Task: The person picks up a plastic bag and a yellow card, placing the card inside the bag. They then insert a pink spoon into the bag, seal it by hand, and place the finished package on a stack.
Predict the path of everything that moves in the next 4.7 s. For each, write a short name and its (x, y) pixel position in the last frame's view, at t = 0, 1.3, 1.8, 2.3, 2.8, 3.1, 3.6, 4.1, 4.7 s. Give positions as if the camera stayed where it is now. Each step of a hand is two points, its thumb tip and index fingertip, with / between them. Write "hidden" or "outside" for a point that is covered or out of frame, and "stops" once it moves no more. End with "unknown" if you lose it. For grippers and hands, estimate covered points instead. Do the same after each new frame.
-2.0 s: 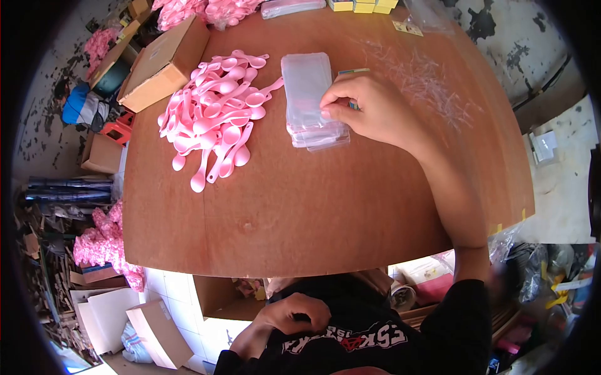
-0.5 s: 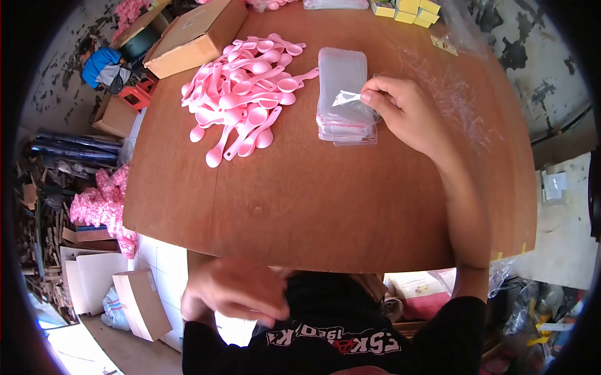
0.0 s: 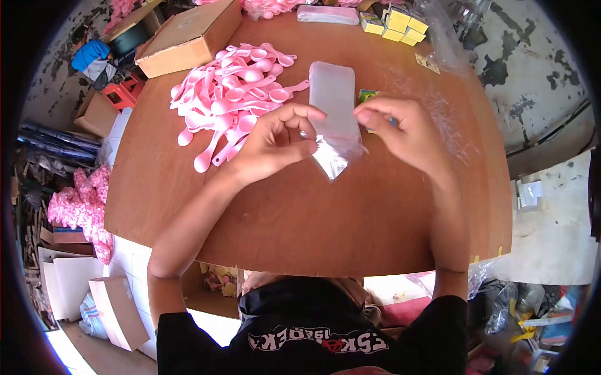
clear plastic bag: (333, 150) (315, 199) (320, 206) (308, 219) (322, 218) (325, 223) (322, 233) (322, 231) (323, 215)
yellow-backed printed card: hidden (362, 164) (362, 169) (341, 196) (323, 216) (319, 228) (318, 237) (317, 236) (317, 218)
left hand: (312, 145)/(320, 109) (335, 170)/(339, 174) (334, 179)/(337, 185) (343, 188)/(347, 178) (355, 187)/(363, 177) (365, 190)/(372, 180) (370, 195)/(379, 188) (369, 193)/(377, 187) (355, 196)/(369, 183)
right hand: (363, 113)/(360, 112) (391, 157)/(389, 152) (390, 164)/(390, 154) (368, 186)/(366, 176) (357, 215)/(346, 193) (350, 223)/(344, 208) (349, 219)/(340, 212) (350, 218)/(340, 211) (351, 216)/(350, 212)

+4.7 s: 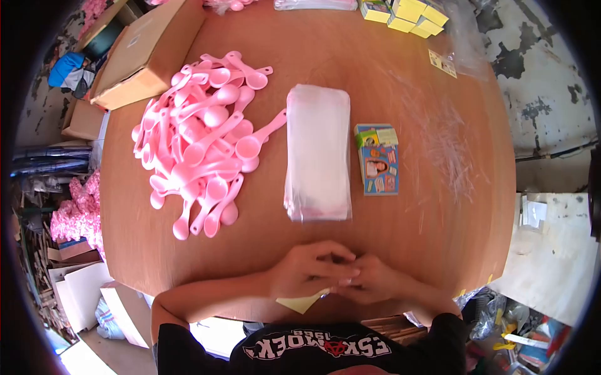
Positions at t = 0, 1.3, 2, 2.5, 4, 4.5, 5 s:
clear plastic bag: (306, 297) (313, 293) (318, 288) (327, 276) (298, 270) (300, 267) (294, 274)
yellow-backed printed card: (300, 301) (308, 301) (316, 290) (315, 290) (280, 283) (282, 280) (283, 285)
pink plastic spoon: (223, 204) (223, 204) (218, 214) (367, 286) (385, 229) (373, 226) (352, 245)
left hand: (340, 280)/(355, 272) (338, 282)/(352, 250) (342, 277)/(353, 263) (344, 283)/(354, 255) (305, 279)/(314, 250) (309, 275)/(316, 244) (312, 284)/(322, 250)
right hand: (336, 289)/(335, 285) (341, 283)/(332, 273) (219, 228)/(210, 225) (346, 367)/(323, 312) (390, 265)/(392, 258) (394, 254)/(406, 243) (371, 259)/(390, 234)

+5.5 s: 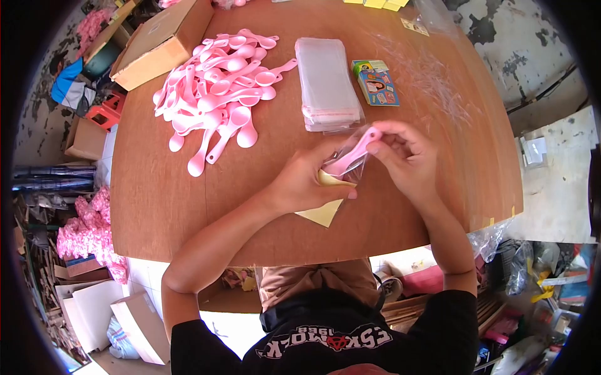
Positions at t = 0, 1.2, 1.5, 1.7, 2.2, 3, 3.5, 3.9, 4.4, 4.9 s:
clear plastic bag: (335, 183) (340, 203) (338, 200) (340, 207) (339, 210) (349, 186) (341, 172) (338, 174) (340, 179) (339, 182)
yellow-backed printed card: (324, 204) (334, 220) (333, 217) (335, 222) (331, 228) (344, 214) (340, 192) stops
pink plastic spoon: (352, 155) (334, 179) (337, 179) (341, 180) (339, 181) (336, 183) (328, 162) stops
left hand: (352, 193)/(353, 145) (313, 144)/(344, 140) (344, 163)/(352, 147) (344, 174)/(350, 150) (342, 179)/(357, 153) (340, 162)/(344, 135) (322, 142)/(328, 130) (315, 138)/(326, 132) (311, 140)/(324, 135) (309, 142)/(321, 144)
right hand: (371, 141)/(375, 126) (363, 132)/(349, 128) (352, 147)/(350, 136) (351, 147)/(353, 138) (359, 147)/(361, 144) (448, 84)/(447, 76) (356, 140)/(351, 137) (357, 142)/(352, 135) (362, 146)/(354, 143) (361, 153)/(352, 152)

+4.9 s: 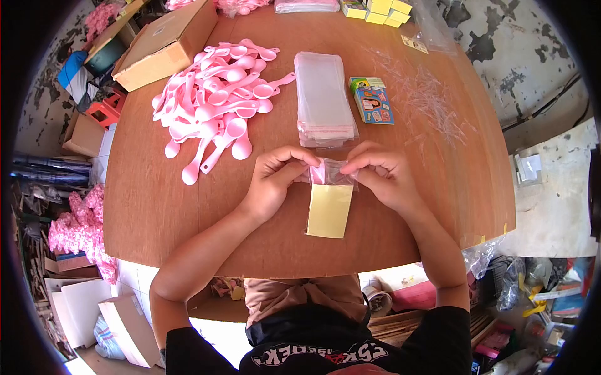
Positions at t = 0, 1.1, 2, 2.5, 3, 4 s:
left hand: (302, 158)/(314, 161) (319, 171)/(322, 151) (277, 330)/(291, 316) (307, 332)/(321, 309) (308, 132)/(315, 122) (310, 153)/(321, 132)
right hand: (353, 171)/(344, 170) (346, 170)/(346, 158) (361, 154)/(366, 143) (329, 156)/(337, 122) (336, 155)/(340, 117) (346, 142)/(347, 136)

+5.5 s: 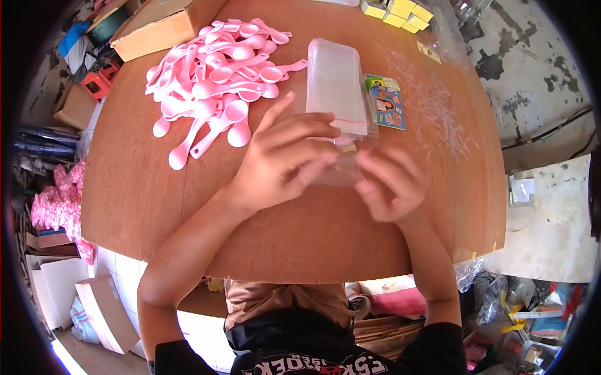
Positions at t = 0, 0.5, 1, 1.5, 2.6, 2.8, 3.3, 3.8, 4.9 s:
clear plastic bag: (338, 161) (309, 158) (322, 199) (290, 212) (323, 195) (323, 196) (323, 199) (324, 192) (328, 193)
yellow-backed printed card: (388, 108) (386, 107) (380, 138) (340, 169) (321, 196) (321, 194) (321, 197) (322, 192) (324, 198)
pink plastic spoon: hidden hidden hidden hidden hidden hidden hidden (380, 105) (378, 142)
left hand: (319, 153)/(331, 141) (308, 134)/(319, 130) (331, 184)/(328, 187) (335, 181)/(335, 180) (342, 201)/(352, 148) (335, 194)/(342, 149) (334, 198)/(347, 145) (336, 193)/(343, 139) (344, 202)/(360, 134)
right hand: (364, 168)/(361, 158) (399, 126)/(400, 111) (414, 137)/(409, 124) (369, 157)/(369, 144) (354, 177)/(347, 162) (383, 123)/(387, 108) (245, 80)/(246, 68) (420, 112)/(416, 106) (412, 119)/(409, 110)

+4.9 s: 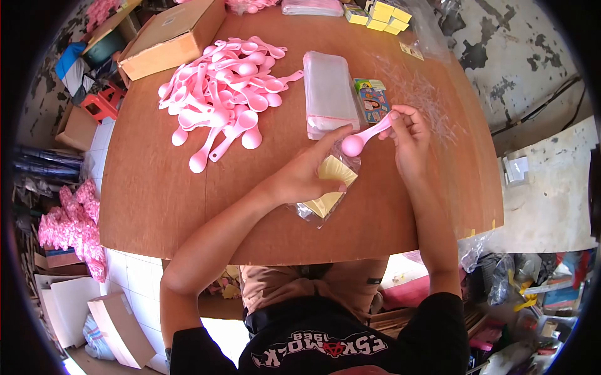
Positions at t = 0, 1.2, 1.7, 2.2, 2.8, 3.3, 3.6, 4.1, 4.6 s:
yellow-backed printed card: (328, 186) (330, 189) (332, 189) (328, 189) (328, 193) (330, 194) (327, 195) (327, 197) (317, 204)
pink plastic spoon: (368, 134) (368, 139) (369, 140) (368, 140) (367, 144) (362, 147) (360, 150) (362, 148) (353, 155)
left hand: (345, 185)/(352, 128) (344, 187)/(353, 123) (347, 187)/(355, 123) (349, 174)/(345, 123) stops
right hand: (394, 111)/(391, 105) (392, 113)/(389, 110) (393, 113)/(390, 111) (393, 115)/(391, 112) (391, 116)/(388, 113) (385, 120)/(383, 116) (383, 122)/(382, 118) (385, 120)/(383, 117) (372, 129)/(376, 124)

